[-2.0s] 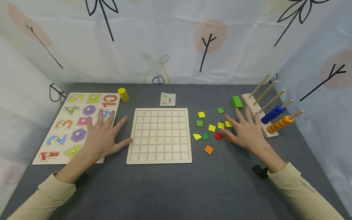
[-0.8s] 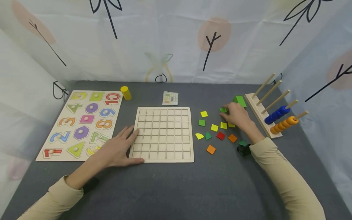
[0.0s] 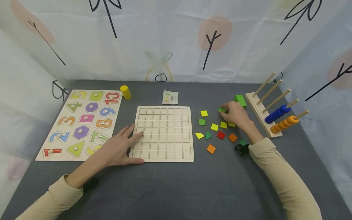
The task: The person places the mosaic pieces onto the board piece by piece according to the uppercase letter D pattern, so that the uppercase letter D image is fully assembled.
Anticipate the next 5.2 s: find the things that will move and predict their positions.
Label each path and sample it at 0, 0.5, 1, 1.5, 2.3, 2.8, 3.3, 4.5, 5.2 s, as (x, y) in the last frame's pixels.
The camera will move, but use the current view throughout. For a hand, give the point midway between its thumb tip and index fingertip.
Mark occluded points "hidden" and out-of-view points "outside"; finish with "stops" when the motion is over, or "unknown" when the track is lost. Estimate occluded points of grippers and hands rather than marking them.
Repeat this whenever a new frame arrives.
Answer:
green square tile: (222, 110) (204, 109) (182, 109) (162, 111) (150, 115) stops
right hand: (219, 110) (202, 109) (179, 109) (159, 111) (147, 116) (146, 117) (147, 118) (147, 119) (163, 118)

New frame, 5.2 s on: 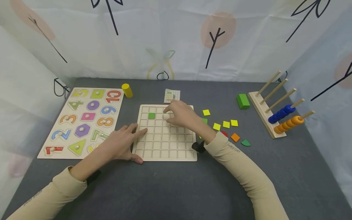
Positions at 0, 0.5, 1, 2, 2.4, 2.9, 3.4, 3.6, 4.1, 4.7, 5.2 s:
green square tile: (205, 121) (205, 121) (205, 121) (204, 121) (202, 120) (193, 119) (179, 117) (175, 117) (165, 118) (159, 116) (159, 116)
right hand: (164, 117) (189, 121) (199, 124) (201, 123) (199, 123) (189, 120) (176, 118) (172, 118) (162, 118) (155, 117) (155, 116)

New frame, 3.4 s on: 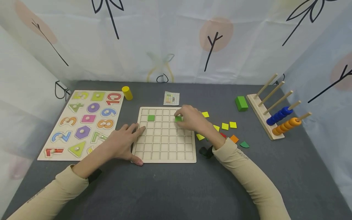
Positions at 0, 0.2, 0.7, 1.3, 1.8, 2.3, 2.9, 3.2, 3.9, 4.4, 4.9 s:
green square tile: (178, 119) (174, 119) (164, 119) (158, 118) stops
right hand: (176, 120) (171, 120) (161, 120) (154, 119) (154, 118) (155, 119) (162, 114) (172, 110) (196, 110) (201, 116) (201, 116)

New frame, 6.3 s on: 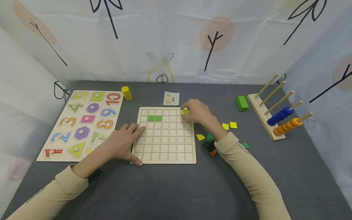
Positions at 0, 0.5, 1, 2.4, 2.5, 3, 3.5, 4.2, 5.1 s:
yellow square tile: (185, 112) (172, 114) (165, 117) stops
right hand: (180, 113) (167, 115) (161, 117) (162, 119) (162, 119) (165, 118) (179, 119) (199, 133) (207, 138)

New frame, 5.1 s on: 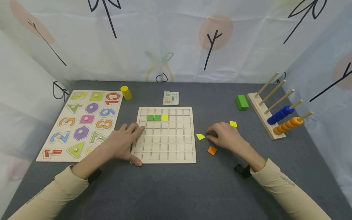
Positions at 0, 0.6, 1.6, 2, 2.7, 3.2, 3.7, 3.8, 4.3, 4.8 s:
green quarter-circle tile: (208, 135) (211, 138) (207, 134) (201, 131) (188, 124) (179, 122) (173, 124) stops
right hand: (206, 137) (208, 141) (204, 139) (200, 137) (184, 127) (175, 124) (170, 126) stops

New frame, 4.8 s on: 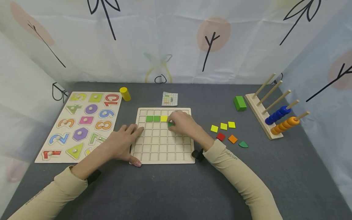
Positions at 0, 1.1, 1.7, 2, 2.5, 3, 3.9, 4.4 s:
right hand: (166, 127) (167, 127) (169, 130) (167, 128) (169, 128) (185, 129) (217, 139) (218, 139)

